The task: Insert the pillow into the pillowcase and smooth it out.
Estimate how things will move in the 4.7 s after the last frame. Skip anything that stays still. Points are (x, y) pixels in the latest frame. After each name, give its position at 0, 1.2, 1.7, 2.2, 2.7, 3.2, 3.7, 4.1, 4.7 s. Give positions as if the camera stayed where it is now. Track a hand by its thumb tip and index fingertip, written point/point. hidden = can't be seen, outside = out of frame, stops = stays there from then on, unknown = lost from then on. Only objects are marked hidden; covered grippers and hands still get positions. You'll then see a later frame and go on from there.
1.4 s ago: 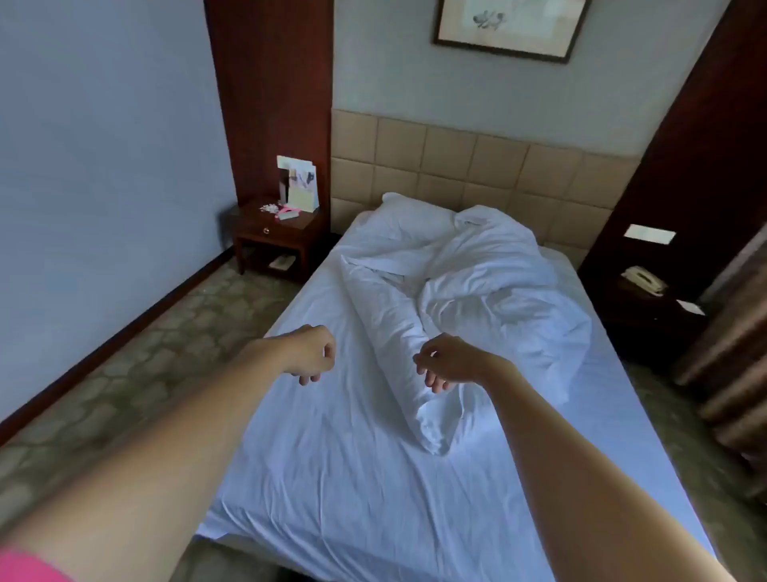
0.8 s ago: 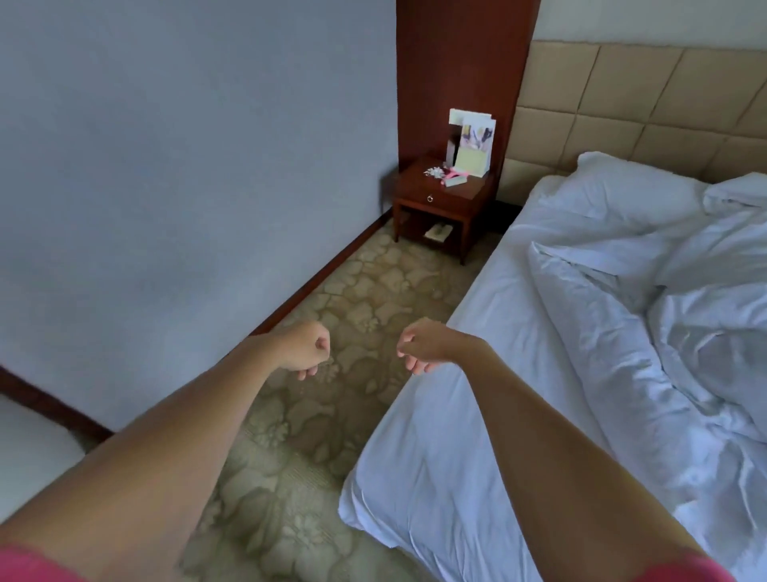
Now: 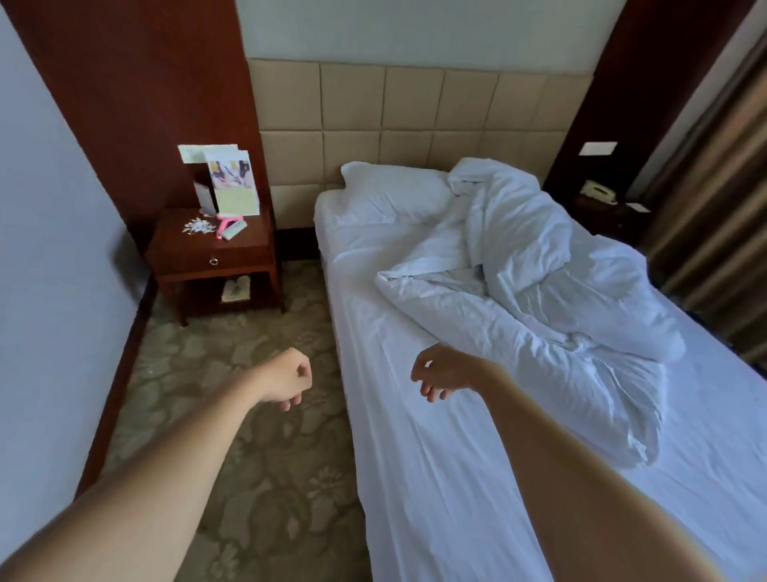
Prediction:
white quilt: (533, 288) (533, 288) (533, 288) (533, 288) (496, 254) (484, 236) (481, 236) (490, 251) (483, 232)
left hand: (305, 377)/(304, 390) (374, 204)/(371, 210) (394, 199)/(397, 201) (394, 213)/(396, 217) (425, 195)/(428, 190) (402, 177)/(403, 184) (398, 170)/(405, 172) (406, 173)/(410, 176) (419, 170)/(417, 171)
right hand: (420, 375)/(418, 383) (428, 231)/(427, 240) (437, 227)/(434, 234) (417, 248)/(431, 269) (407, 201)/(405, 200) (386, 183)/(393, 185) (428, 200)/(444, 207) (431, 205)/(432, 212) (398, 176)/(400, 175)

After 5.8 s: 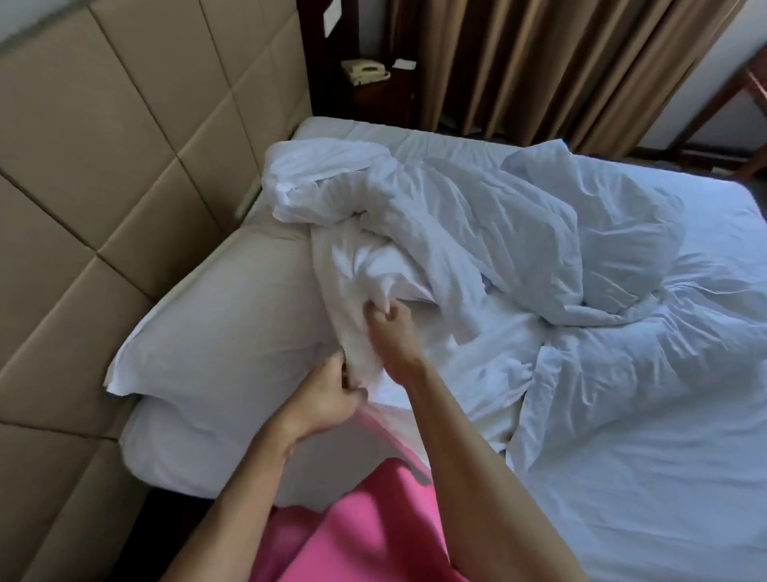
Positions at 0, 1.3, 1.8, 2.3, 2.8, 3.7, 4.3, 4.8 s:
white quilt: (491, 282) (474, 296) (450, 317) (419, 321) (397, 313) (199, 356) (200, 341) (201, 355)
left hand: (364, 381)/(368, 374) (323, 336)/(327, 341) (266, 371)/(259, 358) (204, 428)/(211, 419) (118, 486)/(129, 495) outside outside outside
right hand: (371, 311)/(369, 318) (376, 336)/(372, 345) (250, 387)/(270, 388) (297, 399)/(299, 384) (275, 414)/(273, 386) outside (74, 347)/(100, 368) (75, 264)/(97, 290)

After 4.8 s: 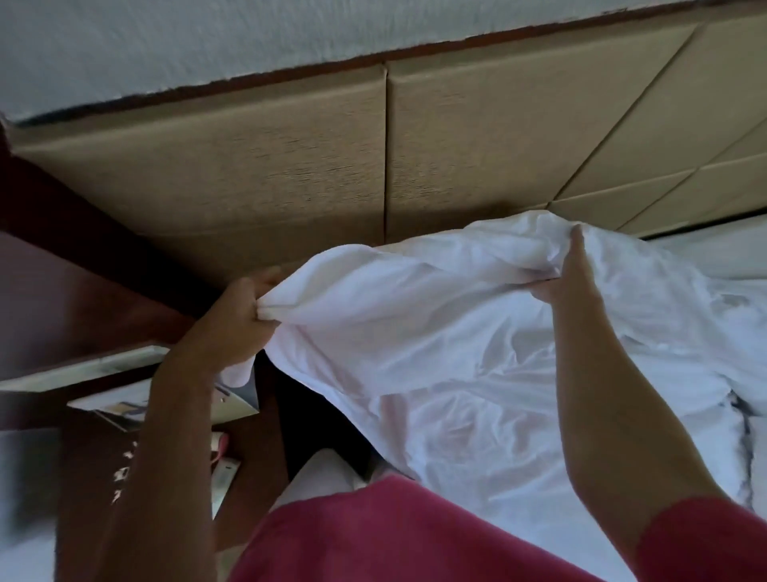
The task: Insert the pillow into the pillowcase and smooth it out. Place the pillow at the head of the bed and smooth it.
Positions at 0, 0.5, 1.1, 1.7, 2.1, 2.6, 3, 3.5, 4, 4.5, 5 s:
white quilt: (527, 372) (527, 385) (540, 364) (682, 512) (682, 512) (673, 480) (681, 417) (633, 454) (633, 454) (654, 485) (675, 491)
left hand: (273, 311)/(310, 291) (262, 281)/(267, 271) (235, 258)/(229, 257) (407, 314)/(410, 307) (516, 331)/(518, 323) (609, 353)/(642, 312) (636, 213)/(642, 191) (560, 323)/(573, 301) (517, 506)/(537, 474) outside/(517, 560) outside
right hand: (569, 228)/(539, 249) (533, 245)/(536, 251) (425, 221)/(426, 231) (546, 389)/(545, 386) (643, 395)/(633, 400) (718, 348)/(701, 351) outside (639, 328)/(651, 328) (535, 567)/(566, 548) outside outside

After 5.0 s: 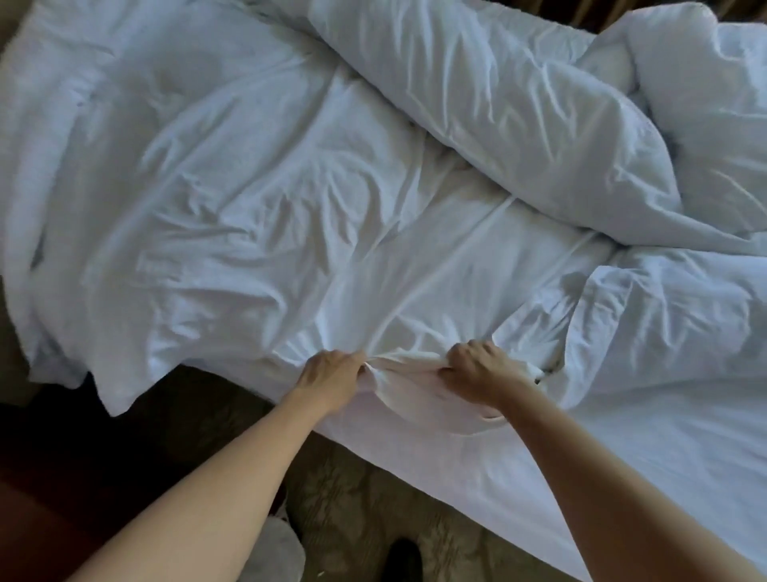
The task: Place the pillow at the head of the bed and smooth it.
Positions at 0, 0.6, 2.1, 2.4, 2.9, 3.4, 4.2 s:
white quilt: (455, 204) (456, 212) (487, 270) (487, 270) (487, 270) (674, 305) outside
left hand: (355, 360)/(357, 366) (435, 485)/(422, 475) outside (688, 574)/(681, 575) (749, 467)/(696, 399) (735, 389)/(652, 360) outside
right hand: (446, 361)/(457, 359) (505, 424)/(530, 428) outside outside/(749, 537) (748, 478)/(753, 400) (746, 420)/(702, 324) outside

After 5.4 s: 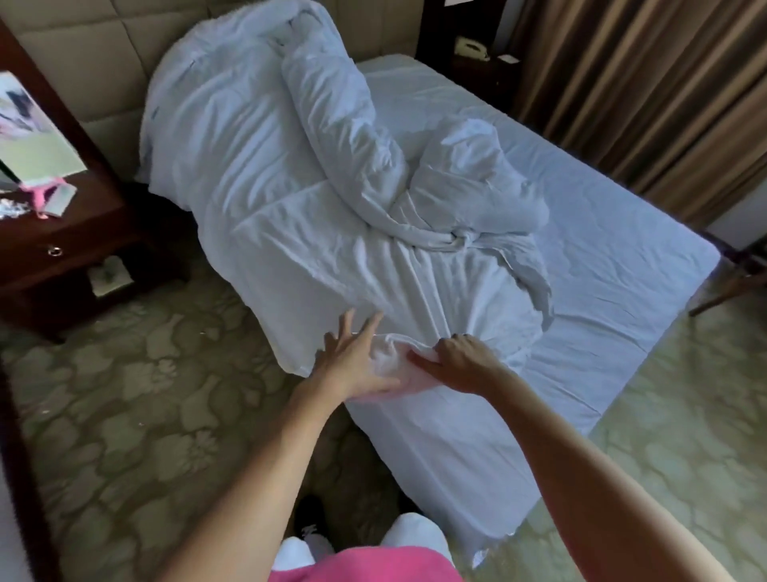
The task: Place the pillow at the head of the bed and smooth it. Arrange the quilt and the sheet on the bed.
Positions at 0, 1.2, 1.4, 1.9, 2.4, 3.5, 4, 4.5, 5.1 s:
white quilt: (354, 216) (528, 317) (566, 353) (397, 269) (397, 269) (397, 269) (419, 294) (434, 282) (471, 267)
left hand: (399, 380)/(377, 305) (539, 543)/(538, 542) (588, 569)/(593, 580) (598, 572)/(596, 568) (704, 412)/(691, 414) (587, 288)/(586, 292) (549, 296)/(527, 320) (598, 270)/(592, 282) (689, 259)/(681, 275)
right hand: (413, 353)/(424, 340) (584, 455)/(574, 414) (659, 481)/(647, 456) (660, 478)/(655, 473) (756, 364)/(758, 361) (621, 251)/(607, 243) (566, 271)/(539, 233) (572, 246)/(566, 244) (688, 234)/(682, 246)

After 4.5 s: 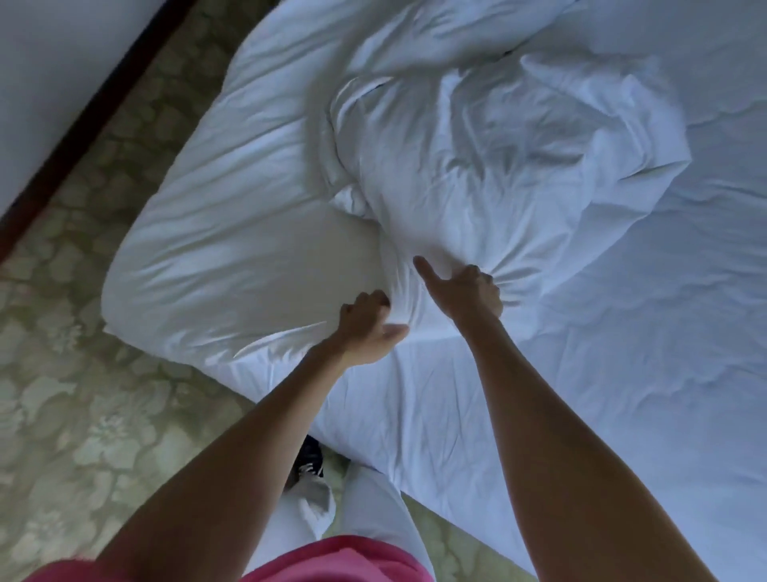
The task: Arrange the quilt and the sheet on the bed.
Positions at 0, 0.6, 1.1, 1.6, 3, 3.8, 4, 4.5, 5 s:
white quilt: (383, 174) (369, 167) (376, 182) (402, 195) (432, 222) (512, 318) (533, 308) (621, 349) (648, 377)
left hand: (402, 323)/(382, 321) (403, 437)/(383, 437) (525, 377)/(534, 377) (649, 458)/(602, 476) outside outside outside outside outside
right hand: (420, 260)/(465, 279) (482, 441)/(465, 444) (495, 506)/(503, 469) (632, 396)/(629, 412) outside outside outside unknown

